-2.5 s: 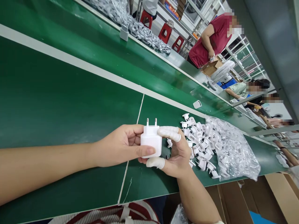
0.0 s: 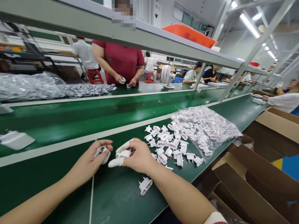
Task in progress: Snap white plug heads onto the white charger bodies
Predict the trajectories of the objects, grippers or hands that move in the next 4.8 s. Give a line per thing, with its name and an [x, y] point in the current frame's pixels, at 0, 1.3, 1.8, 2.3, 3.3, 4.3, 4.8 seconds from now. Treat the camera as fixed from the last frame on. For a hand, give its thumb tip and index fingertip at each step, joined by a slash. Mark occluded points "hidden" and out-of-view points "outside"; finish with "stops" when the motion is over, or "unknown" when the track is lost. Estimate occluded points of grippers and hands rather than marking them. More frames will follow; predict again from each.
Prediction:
white charger body: [103, 154] [101, 177] [100, 177] [104, 174] [90, 177] [84, 183] [88, 182]
white two-pin plug head: [124, 154] [89, 176] [93, 175] [94, 175] [88, 188] [79, 200] [90, 192]
left hand: [111, 148]/[111, 143] [104, 178]/[108, 173] [101, 180]/[105, 175] [103, 180]/[104, 175] [87, 179]/[93, 170] [79, 197]/[79, 172] [82, 197]/[79, 172]
right hand: [105, 170]/[115, 153] [99, 170]/[84, 172] [101, 169]/[91, 173] [103, 169]/[95, 173] [87, 200]/[96, 152] [88, 194]/[86, 166] [88, 181]/[94, 163]

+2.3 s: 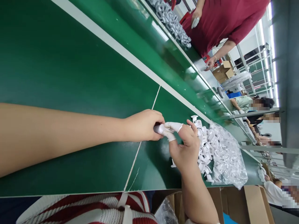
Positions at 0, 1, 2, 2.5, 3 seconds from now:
white charger body: [158, 129] [171, 133] [175, 138] [178, 142] [175, 138]
white two-pin plug head: [163, 129] [169, 143] [170, 151] [182, 155] [178, 123]
left hand: [161, 136]/[161, 132] [167, 132]/[180, 133] [159, 142]/[191, 135] [166, 147]/[190, 134] [168, 134]/[172, 131]
right hand: [171, 131]/[167, 129] [173, 156]/[183, 116] [174, 152]/[184, 127] [190, 148]/[181, 127] [188, 133]/[173, 140]

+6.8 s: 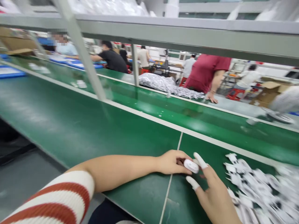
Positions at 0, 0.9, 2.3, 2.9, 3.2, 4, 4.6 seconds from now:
white two-pin plug head: hidden hidden [200, 194] [199, 195] [198, 182] [207, 166] [202, 167]
right hand: [196, 177]/[197, 157] [189, 181]/[190, 164] [202, 155]/[202, 151] [209, 166]/[208, 159] [212, 166]/[210, 161] [204, 169]/[206, 162] [201, 171]/[203, 160]

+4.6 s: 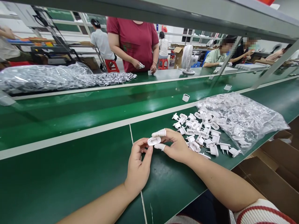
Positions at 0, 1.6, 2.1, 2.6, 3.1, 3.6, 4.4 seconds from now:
white two-pin plug head: [154, 141] [155, 134] [168, 123] [171, 116] [155, 135] [148, 154] [143, 157]
white charger body: [186, 98] [186, 98] [186, 98] [169, 100] [150, 157] [141, 160] [141, 160]
left hand: [151, 146]/[149, 140] [148, 141]/[149, 143] [154, 105]/[151, 106] [161, 103]/[158, 104] [152, 154]/[153, 151] [152, 159]/[152, 153] [151, 159]/[150, 155]
right hand: [155, 145]/[152, 136] [158, 135]/[157, 133] [173, 122]/[169, 121] [176, 118]/[173, 117] [161, 133]/[159, 130] [158, 147]/[142, 150] [148, 151]/[139, 152]

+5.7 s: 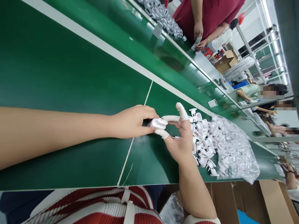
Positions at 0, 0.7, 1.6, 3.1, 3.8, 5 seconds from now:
white two-pin plug head: [159, 123] [157, 122] [144, 96] [107, 17] [107, 17] hidden
white charger body: [154, 124] [158, 124] [149, 104] [109, 30] [109, 30] hidden
white charger body: [213, 103] [213, 103] [213, 103] [189, 116] [157, 124] [149, 123]
white two-pin plug head: hidden hidden [175, 140] [195, 119] [161, 122] [156, 122]
left hand: [159, 129]/[160, 126] [160, 131]/[162, 125] [167, 107]/[158, 101] [174, 114]/[175, 101] [160, 130]/[161, 127] [156, 129]/[159, 127]
right hand: [159, 126]/[173, 105] [160, 128]/[170, 113] [183, 145]/[172, 134] [194, 119]/[195, 113] [165, 125]/[167, 122] [164, 123]/[165, 121]

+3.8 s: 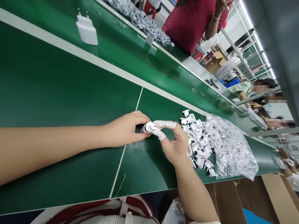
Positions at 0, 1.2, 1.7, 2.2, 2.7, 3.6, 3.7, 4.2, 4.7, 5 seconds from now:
white charger body: [145, 129] [146, 129] [148, 129] [150, 131] [148, 128] [150, 128] [151, 125] [152, 124] [151, 127] [151, 127]
white two-pin plug head: [151, 127] [149, 127] [149, 127] [147, 129] [152, 127] [148, 132] [148, 133] [151, 135] stops
left hand: [152, 135]/[153, 131] [148, 134]/[151, 131] [148, 133]/[150, 131] [144, 135]/[147, 134] [147, 133]/[151, 132] [146, 131]/[162, 120] [144, 130]/[162, 116] [149, 133]/[159, 114] [149, 134]/[161, 117] [146, 128]/[164, 115]
right hand: [156, 129]/[157, 126] [155, 127]/[157, 125] [154, 128]/[157, 125] [148, 130]/[147, 126] [145, 133]/[153, 110] [156, 131]/[158, 122] [158, 130]/[160, 119] [165, 129]/[161, 121] [165, 129]/[160, 123] [161, 131]/[163, 120]

